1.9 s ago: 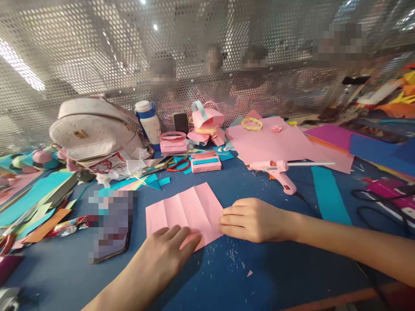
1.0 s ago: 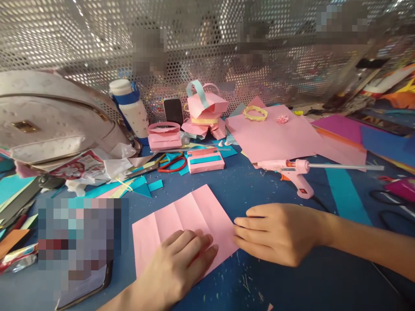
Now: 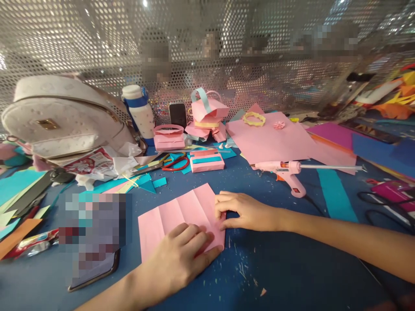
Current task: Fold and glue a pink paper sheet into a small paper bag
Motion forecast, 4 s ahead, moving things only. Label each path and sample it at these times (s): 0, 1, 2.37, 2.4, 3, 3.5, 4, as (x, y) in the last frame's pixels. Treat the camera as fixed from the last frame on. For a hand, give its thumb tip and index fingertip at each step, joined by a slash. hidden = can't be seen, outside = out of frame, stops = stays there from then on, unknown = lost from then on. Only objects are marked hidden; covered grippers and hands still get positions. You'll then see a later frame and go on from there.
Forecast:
creased pink paper sheet: (184, 226) (184, 225) (196, 226) (196, 225) (196, 224) (197, 231) (198, 230)
left hand: (207, 255)/(223, 245) (210, 255)/(221, 242) (184, 265)/(189, 263) (182, 264)/(187, 263) (170, 253)/(167, 264) (226, 307)/(222, 254) (220, 297)/(220, 253)
right hand: (218, 230)/(223, 224) (213, 226)/(219, 224) (238, 237)/(239, 243) (237, 237)/(240, 242) (232, 228)/(237, 232) (236, 233)/(242, 240) (232, 246)/(238, 250)

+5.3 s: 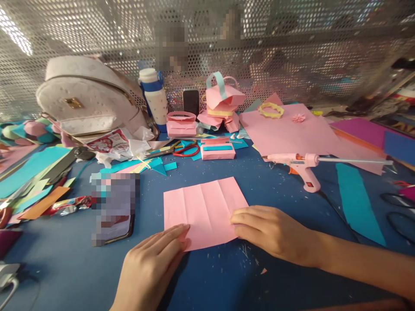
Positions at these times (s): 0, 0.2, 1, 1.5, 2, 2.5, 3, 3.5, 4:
left hand: (182, 243)/(189, 240) (185, 243)/(189, 245) (187, 235)/(186, 241) (182, 231)/(180, 240) (233, 306)/(223, 238) (218, 309)/(211, 237) (205, 310)/(193, 242) outside/(224, 248) outside/(225, 249)
right hand: (244, 231)/(236, 235) (240, 231)/(238, 237) (230, 225)/(240, 232) (234, 229)/(241, 235) (231, 229)/(238, 234) (232, 227)/(238, 233) (229, 226)/(234, 233) (228, 226)/(236, 233) (236, 219)/(243, 225)

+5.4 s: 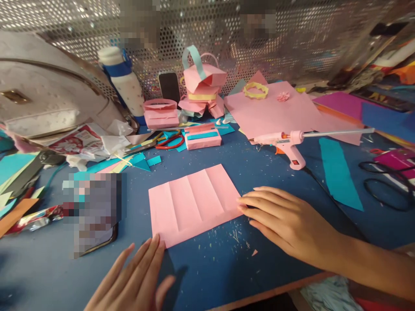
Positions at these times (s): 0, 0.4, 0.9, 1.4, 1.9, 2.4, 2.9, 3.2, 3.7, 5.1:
left hand: (168, 279)/(171, 248) (173, 231)/(173, 238) (172, 230)/(176, 234) (184, 250)/(198, 228) (177, 263)/(176, 234) unknown
right hand: (253, 218)/(239, 211) (209, 220)/(218, 221) (204, 218)/(215, 221) (204, 220)/(212, 222) (205, 219)/(213, 221) (202, 268)/(182, 231) (226, 215)/(222, 211) (216, 210)/(225, 214) (218, 211)/(224, 214) (193, 310)/(174, 246)

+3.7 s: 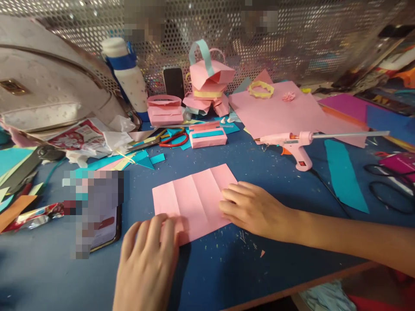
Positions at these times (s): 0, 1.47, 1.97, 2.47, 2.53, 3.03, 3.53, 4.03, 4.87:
right hand: (224, 213)/(230, 215) outside/(181, 249) (242, 267)/(223, 215) (252, 209)/(245, 208) (244, 209)/(247, 210) (238, 207)/(241, 207) (246, 211)/(243, 214) (238, 211)/(239, 211) (237, 214)/(242, 211)

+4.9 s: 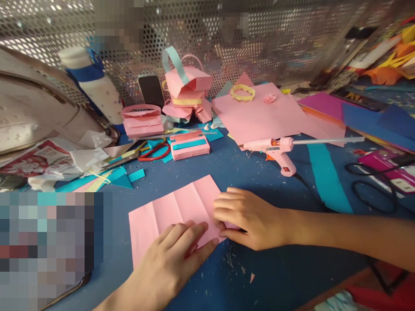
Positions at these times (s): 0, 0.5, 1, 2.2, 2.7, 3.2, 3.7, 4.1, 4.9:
creased pink paper sheet: (179, 221) (179, 226) (190, 227) (198, 296) outside outside outside (236, 310) (167, 298)
left hand: (197, 253)/(219, 238) (203, 254)/(213, 235) (202, 268)/(202, 265) (195, 233)/(186, 250) (187, 261)/(172, 294) (205, 247)/(202, 268) (161, 283)/outside (134, 282)/(146, 293) (224, 163)/(229, 168)
right hand: (222, 233)/(227, 229) (224, 231)/(226, 231) (224, 227)/(226, 232) (197, 223)/(198, 223) (227, 204)/(237, 212) (206, 232)/(217, 240) (255, 213)/(269, 220) (256, 217)/(268, 220) outside

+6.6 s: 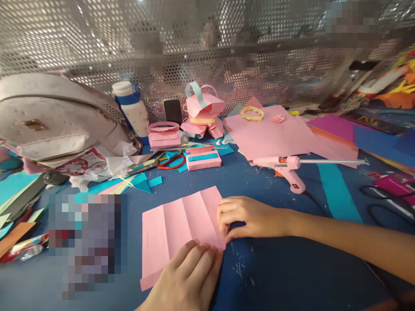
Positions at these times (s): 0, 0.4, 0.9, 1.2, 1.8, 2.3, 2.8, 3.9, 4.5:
left hand: (211, 271)/(222, 252) (205, 265)/(222, 253) (206, 265)/(221, 249) (210, 271)/(222, 248) (204, 267)/(219, 244) (204, 266)/(220, 245) (202, 266)/(220, 243) (202, 285)/(220, 250) (201, 287)/(221, 250)
right hand: (224, 240)/(227, 240) (217, 235)/(226, 234) (224, 241)/(227, 238) (231, 242)/(231, 246) (224, 229)/(231, 235) (235, 242)/(238, 251) (215, 240)/(223, 234) (133, 222)/(98, 227) (171, 226)/(158, 220)

